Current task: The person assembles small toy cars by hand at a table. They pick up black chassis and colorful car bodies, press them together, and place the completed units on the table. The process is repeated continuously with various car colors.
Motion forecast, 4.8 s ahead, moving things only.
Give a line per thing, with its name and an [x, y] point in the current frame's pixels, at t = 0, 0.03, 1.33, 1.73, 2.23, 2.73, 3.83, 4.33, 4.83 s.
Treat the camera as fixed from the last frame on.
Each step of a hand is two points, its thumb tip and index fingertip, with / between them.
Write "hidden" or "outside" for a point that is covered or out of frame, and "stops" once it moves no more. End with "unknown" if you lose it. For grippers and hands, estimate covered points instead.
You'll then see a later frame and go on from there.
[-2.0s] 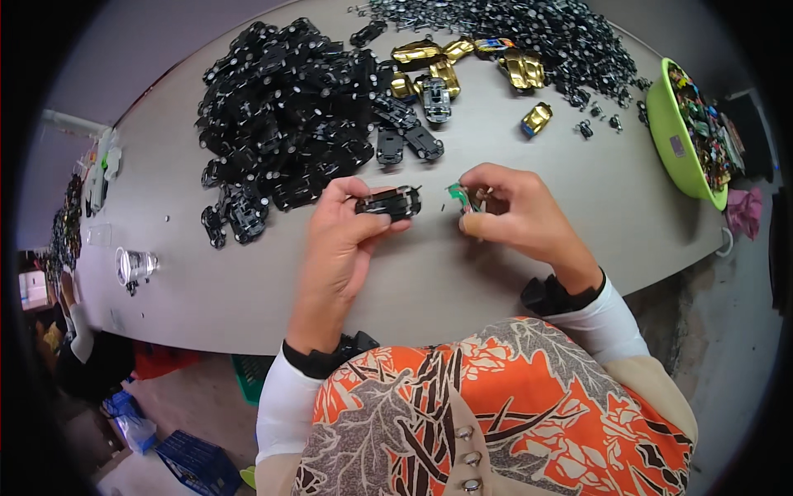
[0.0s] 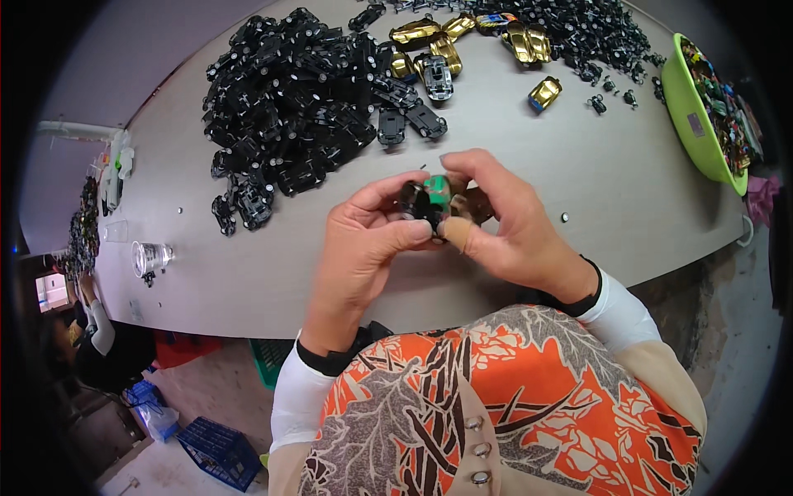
black toy car chassis: [416, 206] [418, 204] [432, 240] [437, 241] [417, 214] [439, 243] hidden hidden hidden
green toy car body: [439, 196] [435, 197] [442, 227] [440, 234] [423, 213] [439, 233] hidden hidden hidden
blue toy car body with gold inside: [544, 94] [544, 94] [544, 94] [544, 94] [544, 94] [544, 94] [533, 105] [492, 158] [470, 170]
black toy car chassis: [425, 120] [425, 120] [425, 120] [425, 120] [425, 120] [425, 120] [425, 120] [432, 129] [420, 190]
small metal clippers: hidden hidden [476, 231] [464, 238] [460, 225] [466, 236] hidden [529, 150] hidden
left hand: [423, 224]/[418, 172] [426, 224]/[420, 172] [450, 263]/[445, 235] [455, 263]/[454, 248] [412, 217]/[410, 193] [445, 252]/[450, 240] [297, 345]/[293, 325] [413, 132]/[430, 120] [420, 185]/[407, 174]
right hand: [450, 226]/[446, 169] [449, 227]/[444, 172] [483, 238]/[479, 240] [463, 242]/[457, 232] [462, 231]/[458, 225] [471, 240]/[463, 236] [529, 114]/[532, 109] [528, 159]/[523, 143] [480, 191]/[470, 165]

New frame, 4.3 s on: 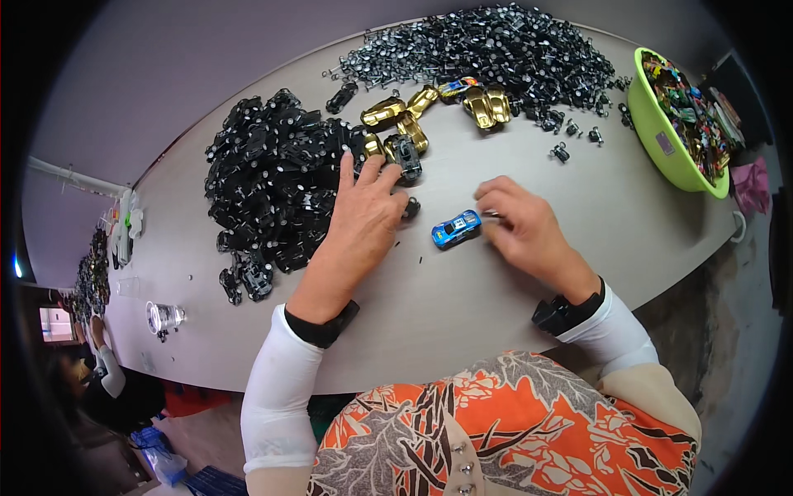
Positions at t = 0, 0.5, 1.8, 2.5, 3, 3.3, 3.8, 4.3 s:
blue toy car body with gold inside: [457, 228] [425, 251] [397, 257] [348, 287] [354, 303] [362, 311] [373, 296] [378, 328]
black toy car chassis: [404, 206] [392, 267] [379, 265] [358, 289] [368, 302] [371, 311] [385, 306] [405, 302]
small metal clippers: [492, 216] hidden hidden hidden hidden [396, 297] hidden hidden
left hand: [388, 210]/[402, 197] [392, 263]/[382, 253] [380, 265]/[379, 235] [360, 296]/[358, 263] [380, 309]/[375, 271] [370, 304]/[384, 277] [390, 309]/[394, 273] [411, 310]/[417, 288]
right hand: [492, 223]/[485, 210] [442, 265]/[433, 241] [431, 253]/[420, 216] [393, 296]/[382, 257] [392, 309]/[372, 285] [401, 301]/[373, 279] [395, 295]/[392, 286] [413, 300]/[419, 288]

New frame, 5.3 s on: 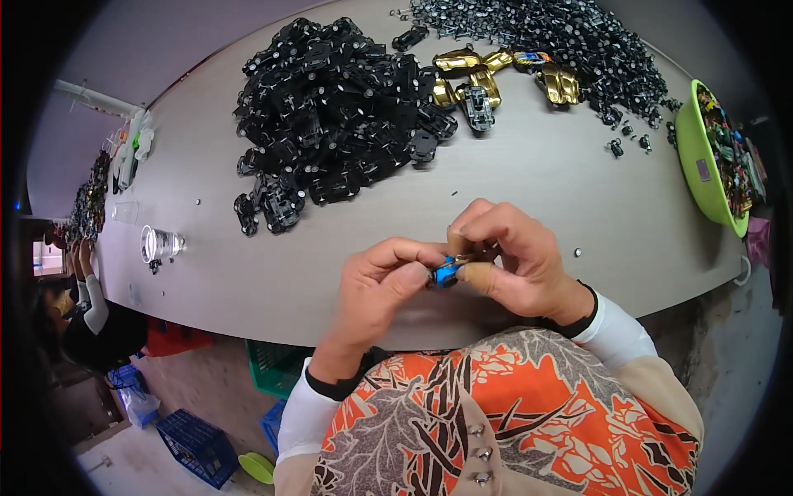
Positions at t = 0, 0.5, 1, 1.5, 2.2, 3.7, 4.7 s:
blue toy car body with gold inside: [446, 272] [437, 261] [440, 260] [438, 256] [453, 264] [308, 374] hidden
black toy car chassis: [437, 277] [438, 269] [439, 267] [434, 262] [447, 272] [303, 378] hidden
black and gray toy car chassis: [477, 108] [477, 108] [477, 108] [477, 108] [477, 108] [473, 103] [391, 244]
small metal clippers: [468, 257] [480, 260] [466, 266] [475, 250] [479, 270] hidden hidden
left hand: [427, 269]/[435, 254] [451, 276]/[451, 261] [457, 275]/[454, 260] [436, 273]/[433, 243] [458, 284]/[460, 264] [305, 382]/[296, 365] [400, 237]/[392, 218]
right hand: [465, 269]/[469, 251] [488, 267]/[488, 267] [466, 266]/[465, 262] [481, 249]/[472, 238] [485, 271]/[481, 268] [484, 127]/[479, 111] [462, 324]/[460, 311]

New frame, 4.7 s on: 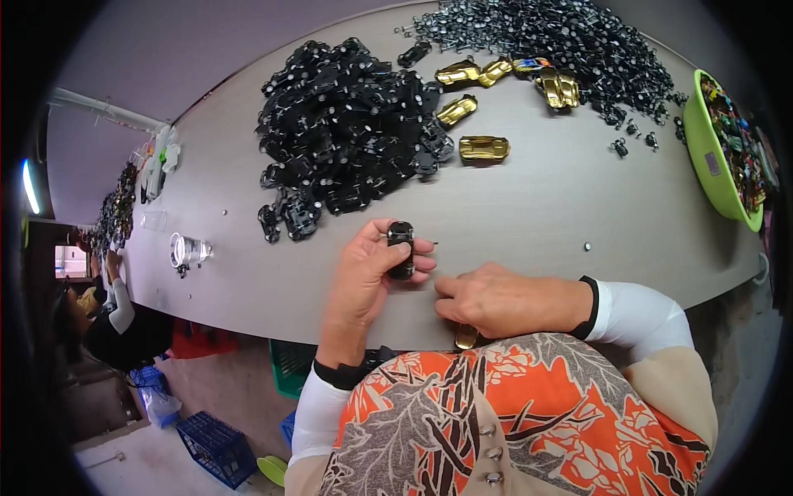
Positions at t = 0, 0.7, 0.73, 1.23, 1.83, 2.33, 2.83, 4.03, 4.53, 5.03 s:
black and gray toy car chassis: [400, 249] [421, 249] [422, 248] [430, 242] [437, 247] [445, 246] [440, 260] [447, 249] [455, 255] [463, 262]
purple multicolor toy car body: [466, 332] [449, 262] [452, 263] [471, 269] [458, 237] [455, 240] [470, 262] [472, 234] [461, 249] [465, 255]
small metal clippers: hidden [476, 248] [473, 249] [477, 242] [482, 234] [475, 248] hidden [494, 246] [489, 253] [485, 260]
left hand: [408, 243]/[402, 226] [433, 251]/[425, 225] [435, 250]/[426, 224] [447, 243]/[435, 229] [440, 244]/[443, 225] [436, 242]/[445, 227] [444, 249]/[446, 231] [440, 257]/[440, 217] [453, 267]/[450, 228] [457, 267]/[461, 233]
right hand: [468, 326]/[467, 313] [474, 258]/[478, 243] [469, 260]/[475, 247] [477, 260]/[469, 249] [474, 250]/[474, 224] [474, 257]/[465, 233] [475, 264]/[465, 242] [476, 255]/[475, 224] [475, 266]/[459, 242] [472, 271]/[465, 247]

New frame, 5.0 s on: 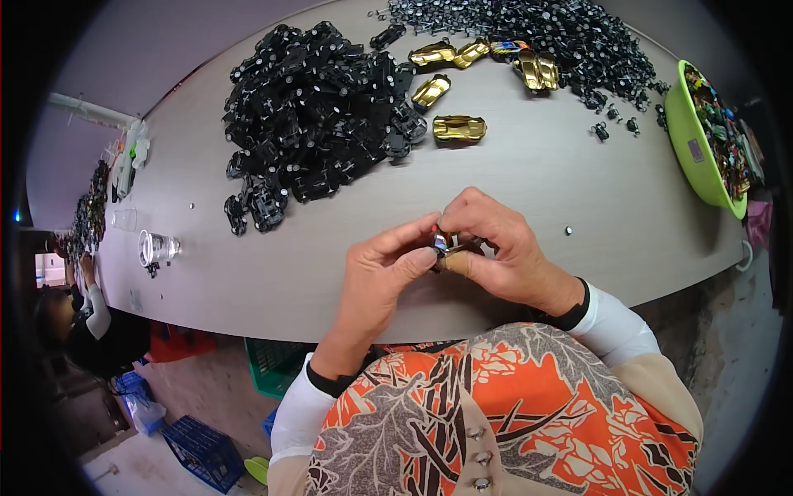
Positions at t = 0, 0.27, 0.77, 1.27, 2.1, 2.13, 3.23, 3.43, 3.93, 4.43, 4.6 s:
black and gray toy car chassis: [437, 248] [426, 266] [432, 273] [425, 266] [426, 262] [427, 263] [433, 280] [432, 276] [438, 281] [438, 276] [432, 275]
purple multicolor toy car body: [440, 241] [428, 252] [431, 265] [429, 259] [422, 249] [424, 251] [442, 269] [443, 264] [446, 265] [447, 266] [439, 264]
small metal clippers: [461, 246] [463, 237] [460, 270] [463, 248] [465, 251] [464, 252] [468, 255] [465, 253] stops
left hand: [431, 254]/[434, 219] [438, 264]/[441, 245] [451, 285]/[450, 274] [445, 272]/[441, 271] [436, 264]/[440, 237] [438, 267]/[442, 239] [459, 303]/[443, 261] [458, 299]/[443, 257] [458, 304]/[445, 260] [460, 292]/[444, 253] [463, 290]/[442, 253]
right hand: [447, 258]/[440, 232] [464, 252]/[460, 245] [462, 272]/[462, 267] [464, 254]/[458, 246] [474, 254]/[466, 255] [474, 256]/[467, 257] [460, 275]/[453, 262] [459, 275]/[456, 262] [456, 270]/[459, 265] [461, 273]/[462, 259] [459, 274]/[457, 257]

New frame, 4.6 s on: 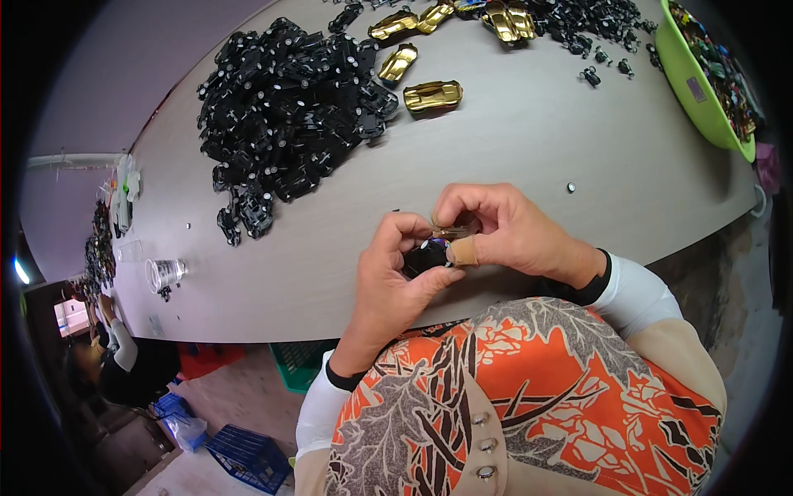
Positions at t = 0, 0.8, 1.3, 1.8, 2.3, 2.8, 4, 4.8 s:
black and gray toy car chassis: [425, 257] [422, 260] [417, 258] [363, 321] hidden hidden hidden hidden
purple multicolor toy car body: [431, 244] [414, 254] [415, 251] [359, 313] hidden hidden hidden hidden
green and orange toy car body: [434, 98] [434, 98] [434, 98] [434, 98] [428, 100] [442, 172] [449, 182] [483, 172]
gold toy car body with red trim: [434, 94] [434, 94] [434, 94] [434, 94] [436, 96] [474, 135] [480, 91] [480, 91]
small metal clippers: [450, 229] [450, 256] [451, 246] [465, 180] [459, 107] hidden hidden hidden
left hand: [460, 268]/[433, 232] [434, 265]/[437, 248] [428, 257]/[431, 245] [364, 324]/[365, 304] [319, 314]/[314, 294] [439, 172]/[440, 157] [446, 208]/[440, 168] [368, 116]/[385, 97]
right hand: [453, 252]/[448, 234] [452, 257]/[443, 251] [451, 243]/[440, 237] [466, 190]/[448, 181] [455, 115]/[443, 91] [486, 160]/[478, 125] [484, 217]/[471, 204] [496, 182]/[489, 163]

